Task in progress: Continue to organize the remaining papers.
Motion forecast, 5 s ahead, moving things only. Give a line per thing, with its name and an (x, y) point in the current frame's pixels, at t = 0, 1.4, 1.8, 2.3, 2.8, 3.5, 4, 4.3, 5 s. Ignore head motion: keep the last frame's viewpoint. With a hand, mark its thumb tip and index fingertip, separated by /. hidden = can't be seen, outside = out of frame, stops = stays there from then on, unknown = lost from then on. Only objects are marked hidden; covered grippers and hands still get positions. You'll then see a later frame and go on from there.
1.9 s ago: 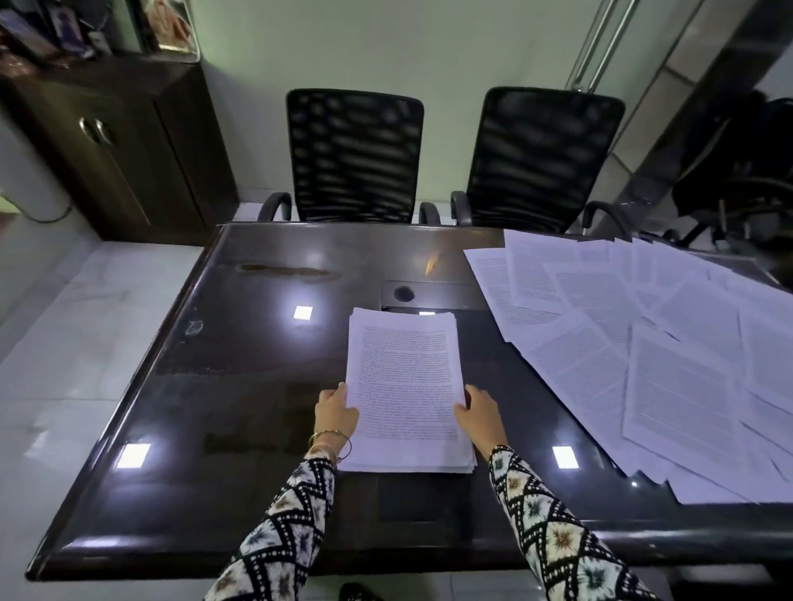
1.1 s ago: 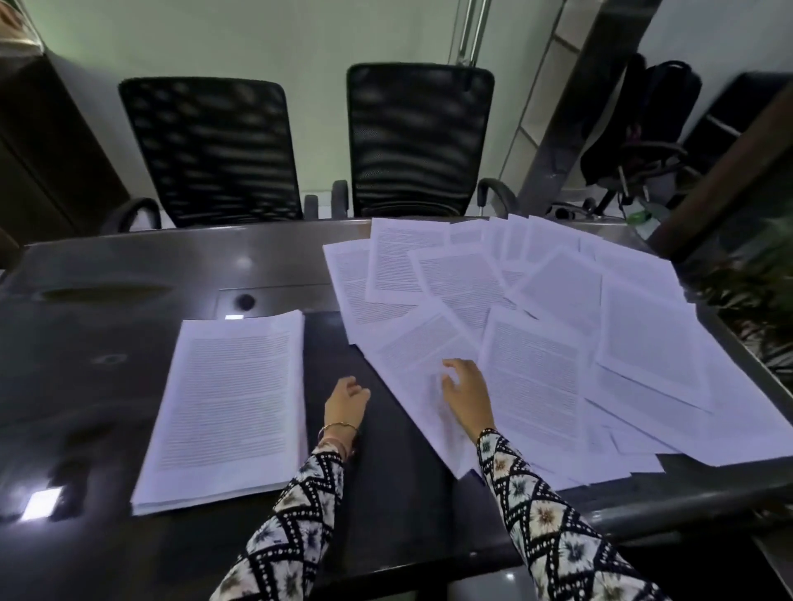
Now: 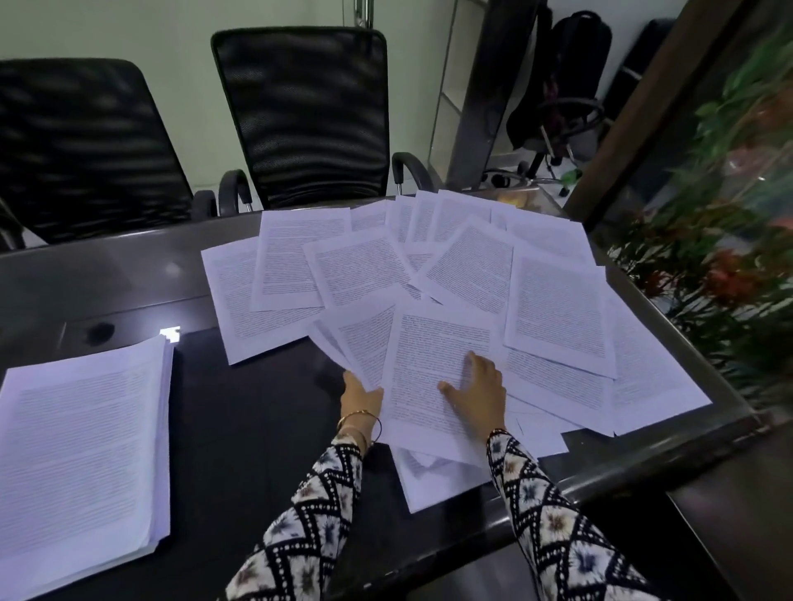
bundle of printed sheets: (428, 378) (324, 444) (309, 436) (309, 444) (284, 410) (286, 286) (310, 273) (333, 274) (270, 343)
left hand: (380, 389)/(354, 375) (294, 447)/(292, 435) (235, 418)/(253, 413) (246, 409)/(244, 407) (240, 393)/(233, 382) (195, 281)/(207, 290) (283, 270)/(265, 276) (310, 281)/(297, 273) (247, 372)/(242, 361)
right hand: (439, 380)/(472, 353) (442, 383)/(449, 374) (364, 401)/(362, 385) (352, 368)/(348, 368) (313, 352)/(321, 335) (330, 280)/(330, 272) (332, 265)/(349, 254) (368, 267)/(388, 272) (385, 293)/(425, 275)

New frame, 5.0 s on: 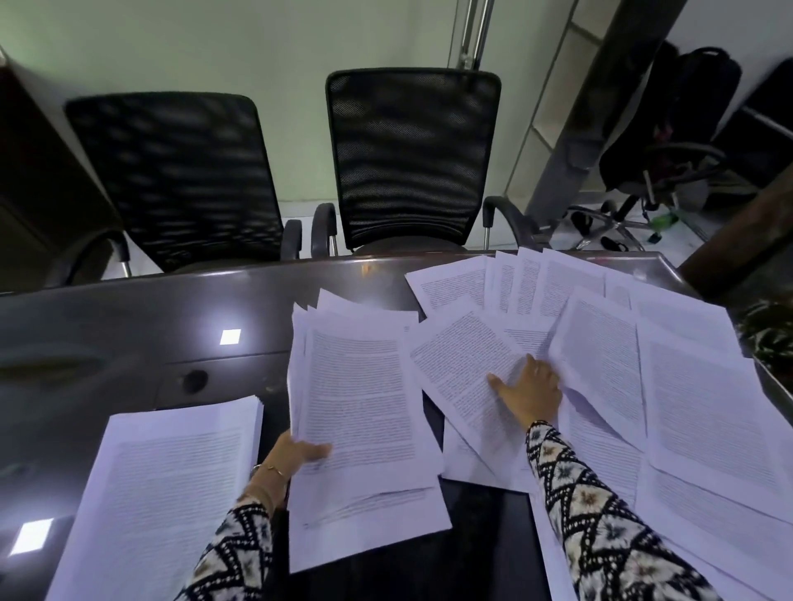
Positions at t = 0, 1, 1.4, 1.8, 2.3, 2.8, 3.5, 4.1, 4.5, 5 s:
bundle of printed sheets: (362, 421) (368, 461) (377, 501) (365, 499) (367, 490) (372, 474) (415, 535) (417, 509) (402, 499) (369, 514)
left hand: (339, 459)/(331, 437) (332, 500)/(333, 463) (330, 443)/(328, 418) (304, 469)/(296, 470) (307, 505)/(303, 502) (342, 515)/(335, 493) (294, 507)/(300, 502) (335, 524)/(325, 495) (320, 508)/(312, 487) (339, 523)/(332, 504)
right hand: (487, 374)/(533, 356) (403, 431)/(405, 406) (405, 433)/(394, 400) (414, 484)/(424, 481) (418, 487)/(449, 461) (500, 495)/(451, 491) (525, 567)/(522, 562) (499, 494)/(489, 492) (497, 514)/(495, 493) (468, 493)/(451, 499)

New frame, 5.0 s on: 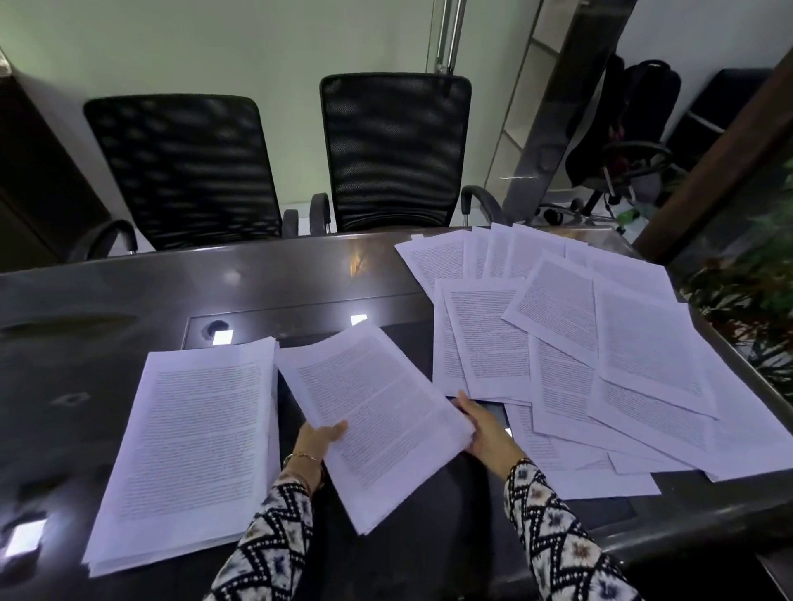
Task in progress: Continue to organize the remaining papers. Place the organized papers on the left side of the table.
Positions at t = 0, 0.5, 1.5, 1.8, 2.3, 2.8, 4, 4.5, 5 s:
thick stack of printed papers: (192, 446) (192, 446) (210, 452) (266, 424) (321, 397) (311, 392) stops
bundle of printed sheets: (374, 419) (369, 415) (205, 437) (259, 413) (318, 387) hidden hidden hidden hidden
bundle of printed sheets: (486, 341) (486, 341) (486, 341) (486, 341) (486, 341) (486, 341) (553, 371) (492, 391) (476, 402)
left hand: (350, 427)/(342, 418) (346, 413)/(342, 403) (130, 497)/(114, 474) (197, 477)/(185, 448) (270, 426)/(243, 400) (432, 391)/(421, 368) (578, 397)/(546, 391) (472, 417)/(448, 406) (463, 414)/(437, 407)
right hand: (453, 395)/(440, 403) (408, 403)/(407, 393) (268, 444)/(278, 416) (321, 421)/(321, 414) (376, 408)/(389, 377) (500, 399)/(496, 390) (602, 382)/(596, 361) (609, 386)/(606, 370) (533, 390)/(539, 365)

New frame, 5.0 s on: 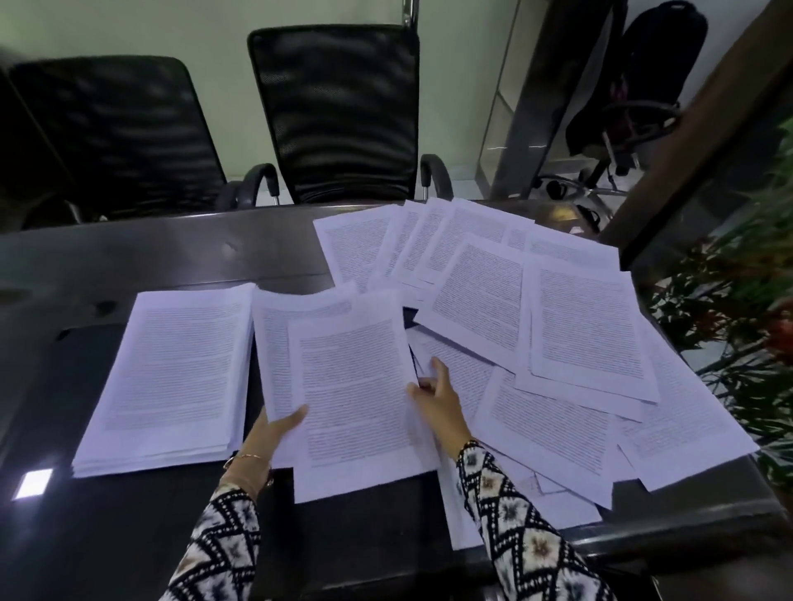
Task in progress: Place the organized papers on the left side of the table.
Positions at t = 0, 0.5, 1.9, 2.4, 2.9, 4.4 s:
bundle of printed sheets: (351, 394) (394, 432) (349, 428) (350, 439) (354, 425) (332, 348)
left hand: (314, 408)/(303, 398) (355, 427)/(350, 416) (321, 424)/(304, 416) (305, 428)/(293, 421) (320, 399)/(312, 399) (307, 333)/(305, 328)
right hand: (405, 386)/(426, 358) (432, 400)/(438, 397) (503, 396)/(504, 391) (413, 408)/(435, 361) (379, 375)/(385, 353) (360, 359)/(362, 349)

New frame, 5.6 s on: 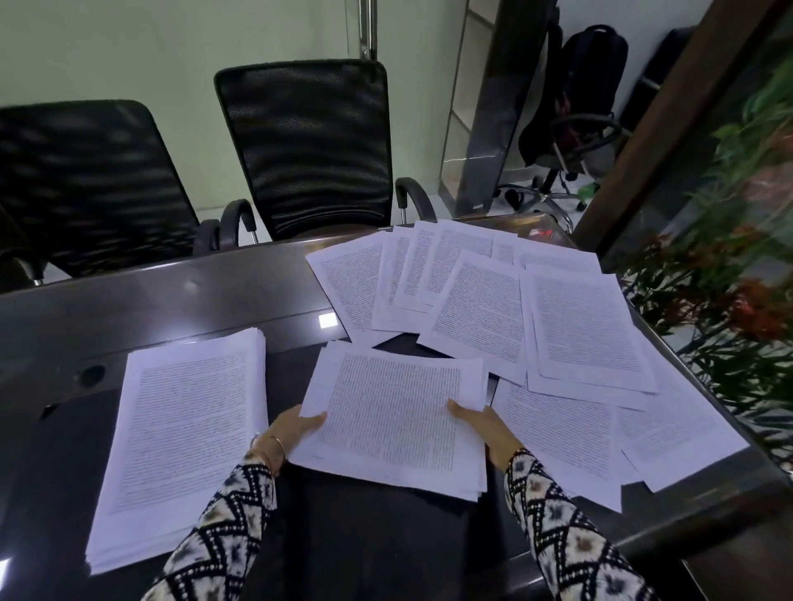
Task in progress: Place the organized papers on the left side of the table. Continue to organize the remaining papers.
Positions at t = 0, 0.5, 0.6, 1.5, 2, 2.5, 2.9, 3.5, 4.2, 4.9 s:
thick stack of printed papers: (183, 440) (183, 440) (183, 440) (183, 440) (183, 440) (210, 438) (192, 427) stops
bundle of printed sheets: (392, 419) (366, 412) (361, 417) (356, 401) (284, 381) (185, 438) (182, 437) hidden hidden hidden
bundle of printed sheets: (396, 276) (396, 276) (396, 276) (396, 276) (396, 276) (396, 276) (396, 276) (395, 281) (430, 268) (364, 344)
left hand: (324, 413)/(322, 416) (342, 432)/(335, 424) (333, 429)/(326, 423) (330, 386)/(325, 384) (245, 407)/(235, 401) (124, 487)/(100, 454) (198, 431)/(201, 408) (365, 325)/(340, 330) (431, 284)/(407, 280) (341, 375)/(330, 369)
right hand: (446, 401)/(445, 402) (439, 390)/(437, 393) (434, 388)/(437, 397) (381, 359)/(384, 351) (341, 384)/(339, 370) (252, 448)/(255, 440) (296, 423)/(301, 406) (453, 338)/(457, 326) (452, 315)/(451, 288) (451, 322)/(451, 314)

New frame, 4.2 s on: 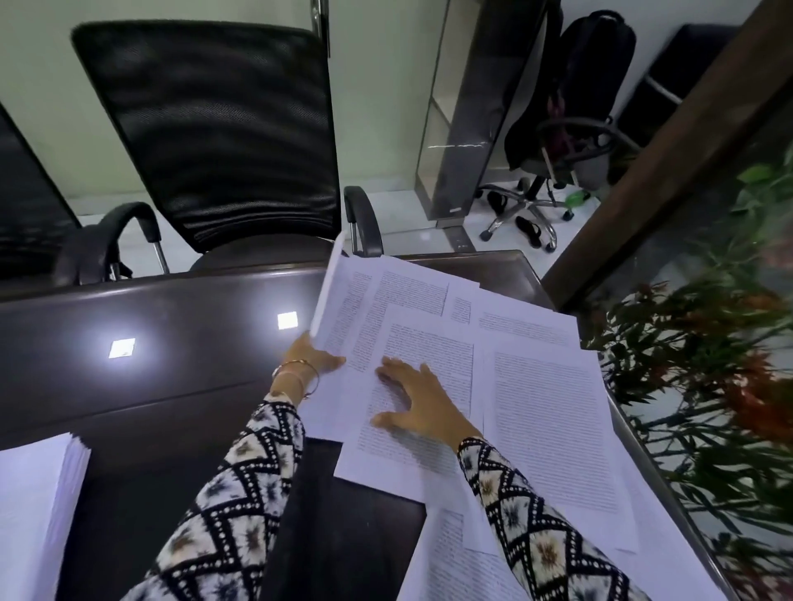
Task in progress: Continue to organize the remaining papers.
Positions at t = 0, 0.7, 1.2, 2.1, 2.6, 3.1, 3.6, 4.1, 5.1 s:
bundle of printed sheets: (359, 328) (217, 486) outside (292, 547) outside (326, 540) (375, 491) (443, 444) (392, 449)
few overlapping printed sheets: (545, 427) (545, 427) (545, 427) (545, 427) (545, 427) (545, 427) (545, 427) (557, 427) (496, 405)
left hand: (351, 361)/(325, 346) (171, 542)/(170, 513) outside (292, 577)/(290, 554) (273, 582)/(273, 562) (297, 588)/(287, 541) (335, 517)/(334, 503) (408, 445)/(401, 430) (360, 467)/(340, 425)
right hand: (372, 415)/(380, 365) (364, 435)/(370, 416) (259, 585)/(264, 541) (368, 600)/(377, 556) (408, 587)/(403, 562) (421, 558)/(398, 554) (477, 514)/(475, 518) (516, 471)/(550, 438) (526, 467)/(555, 445)

